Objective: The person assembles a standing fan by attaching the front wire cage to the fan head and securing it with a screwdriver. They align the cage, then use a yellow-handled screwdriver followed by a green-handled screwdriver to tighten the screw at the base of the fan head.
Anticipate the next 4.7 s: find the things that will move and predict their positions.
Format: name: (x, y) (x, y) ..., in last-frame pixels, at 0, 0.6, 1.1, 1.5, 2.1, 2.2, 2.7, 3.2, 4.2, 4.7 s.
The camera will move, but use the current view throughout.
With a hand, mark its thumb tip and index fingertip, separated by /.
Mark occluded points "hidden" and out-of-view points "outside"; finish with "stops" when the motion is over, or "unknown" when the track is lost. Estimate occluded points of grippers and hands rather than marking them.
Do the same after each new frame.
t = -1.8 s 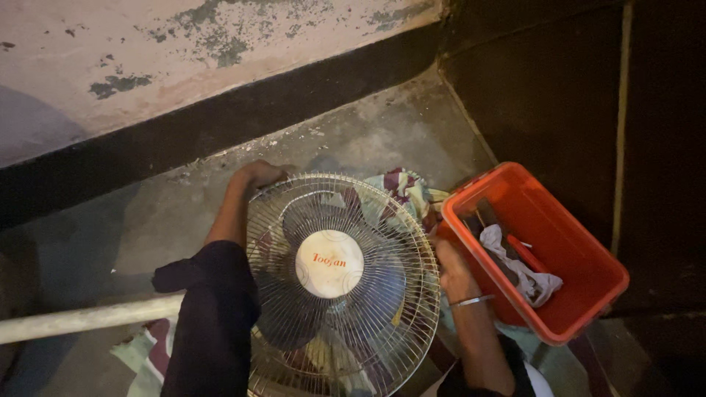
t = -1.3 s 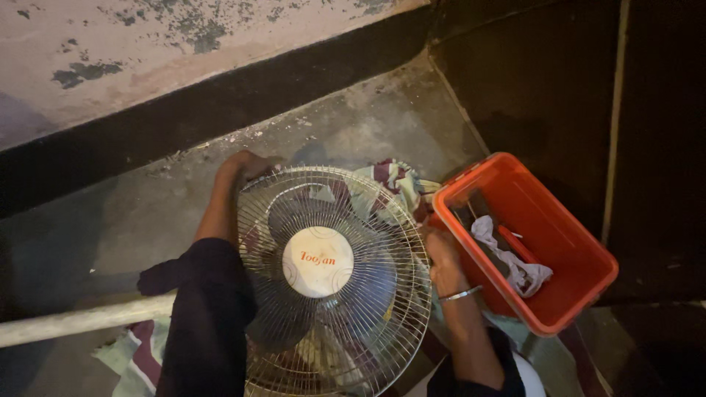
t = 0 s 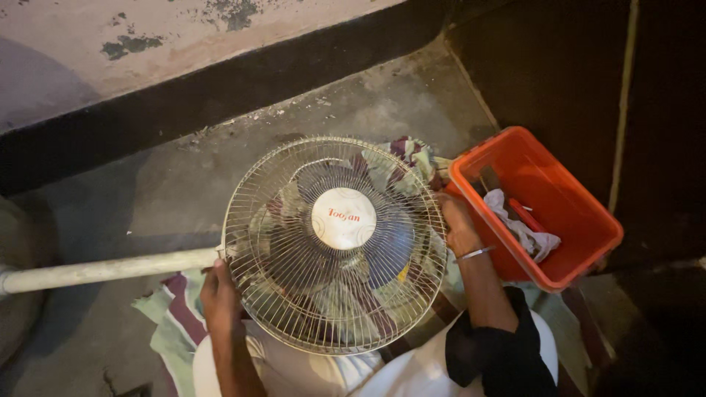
left hand: (220, 263)/(227, 259) (216, 264)/(226, 254) (219, 263)/(231, 256) (220, 260)/(229, 260) (208, 263)/(208, 242) (213, 260)/(202, 241) (218, 256)/(211, 238) (191, 258)/(213, 230) (231, 268)/(221, 233) (222, 271)/(216, 237)
right hand: (432, 196)/(426, 196) (428, 193)/(426, 194) (442, 204)/(436, 197) (453, 226)/(443, 202) (449, 224)/(437, 211) (447, 215)/(435, 207) (444, 228)/(431, 214) (444, 228)/(429, 217) (455, 222)/(442, 213) (453, 231)/(436, 218)

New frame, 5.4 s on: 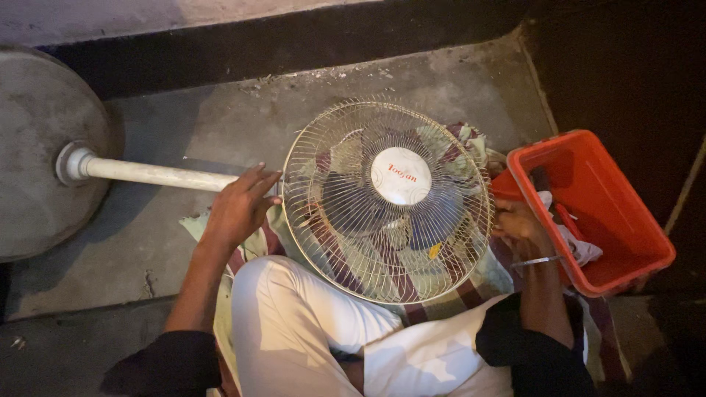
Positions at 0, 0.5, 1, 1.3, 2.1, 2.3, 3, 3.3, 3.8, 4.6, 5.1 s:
left hand: (279, 203)/(279, 175) (276, 201)/(277, 175) (273, 200)/(277, 177) (264, 196)/(278, 176) (268, 196)/(274, 172) (272, 195)/(274, 172) (280, 194)/(276, 170) (281, 190)/(278, 168) (287, 197)/(275, 171) stops
right hand: (497, 220)/(483, 208) (496, 217)/(483, 206) (499, 219)/(484, 207) (497, 216)/(480, 202) (483, 186)/(492, 172) (429, 201)/(453, 167) (333, 288)/(321, 250) (333, 285)/(317, 254) (332, 288)/(318, 253) (336, 300)/(320, 255) (339, 290)/(342, 282)

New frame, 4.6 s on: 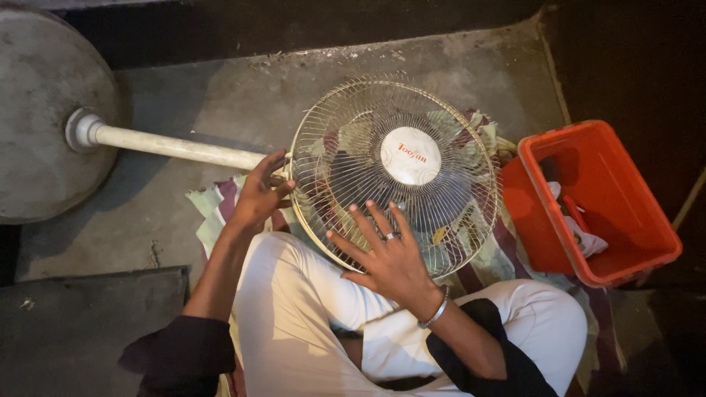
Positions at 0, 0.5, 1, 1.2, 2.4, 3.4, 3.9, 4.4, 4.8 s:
left hand: (296, 183)/(284, 151) (294, 182)/(284, 151) (294, 182)/(284, 150) (295, 182)/(285, 151) (284, 174)/(285, 153) (281, 168)/(280, 155) (279, 164)/(279, 152) stops
right hand: (341, 280)/(328, 235) (345, 270)/(348, 262) (337, 267)/(338, 260) (338, 267)/(337, 257) (337, 268)/(340, 263) (341, 265)/(337, 253) (469, 195)/(480, 184) (482, 240)/(472, 240) (438, 268)/(434, 266)

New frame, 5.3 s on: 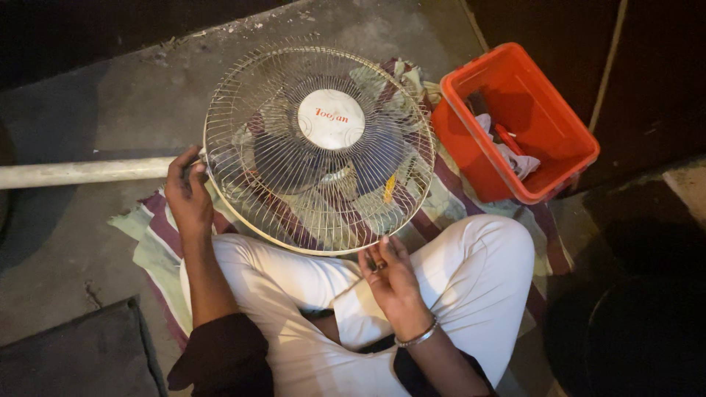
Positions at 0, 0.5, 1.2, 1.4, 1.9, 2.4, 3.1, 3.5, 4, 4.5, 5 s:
right hand: (387, 241)/(388, 235) (385, 241)/(391, 234) (394, 236)/(399, 228) (405, 228)/(406, 223) (426, 204)/(425, 204) (434, 164)/(432, 163) (427, 120)/(432, 120) (430, 123)/(426, 126) (433, 128)/(431, 150) (454, 133)/(452, 146) (435, 158)/(426, 151)

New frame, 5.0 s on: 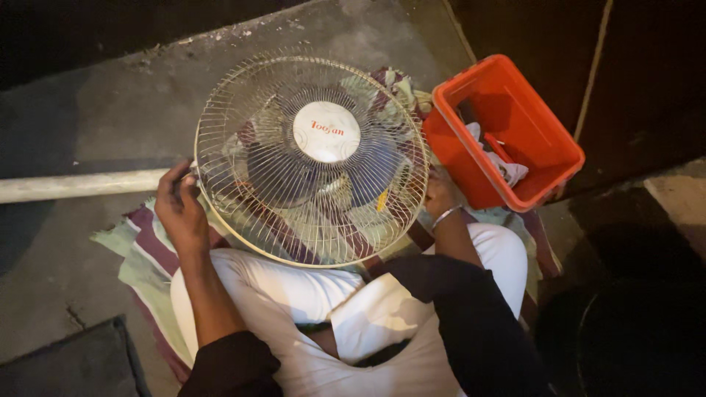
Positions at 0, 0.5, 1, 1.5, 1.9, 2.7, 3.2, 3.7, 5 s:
yellow-handled screwdriver: (382, 202) (382, 202) (394, 199) (456, 150) (176, 48) (91, 36) (81, 34) (81, 39) (92, 49)
left hand: (189, 176)/(187, 165) (189, 175)/(186, 163) (187, 174)/(185, 163) (195, 177)/(190, 165) (204, 179)/(197, 162) stops
right hand: (429, 167)/(420, 160) (402, 159)/(395, 152) (403, 167)/(404, 161) (454, 149)/(474, 143) (277, 76)/(307, 28) (181, 78)/(190, 44) (179, 78)/(191, 45) (177, 81)/(186, 49) (173, 81)/(187, 60)

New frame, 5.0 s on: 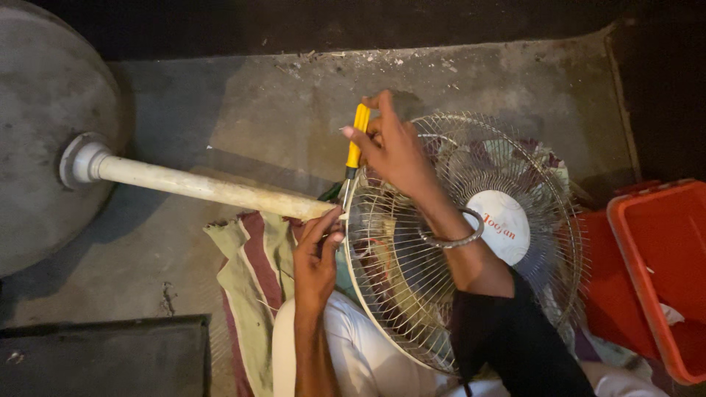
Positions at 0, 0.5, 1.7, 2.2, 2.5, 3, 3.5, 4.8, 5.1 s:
yellow-handled screwdriver: (355, 152) (361, 150) (358, 149) (355, 147) (356, 147) (370, 137) (466, 204) (561, 307) (490, 286)
left hand: (340, 234)/(338, 208) (338, 231)/(337, 207) (339, 231)/(337, 207) (341, 230)/(337, 206) (339, 231)/(336, 206) (343, 231)/(338, 204) (332, 224)/(331, 201) (329, 219)/(328, 195) (333, 225)/(331, 197)
right hand: (349, 129)/(366, 105) (358, 131)/(364, 111) (354, 121)/(361, 107) (347, 130)/(354, 103) (345, 134)/(354, 106) (367, 115)/(375, 87) (489, 220)/(516, 199) (557, 296)/(543, 286) (529, 280)/(514, 270)

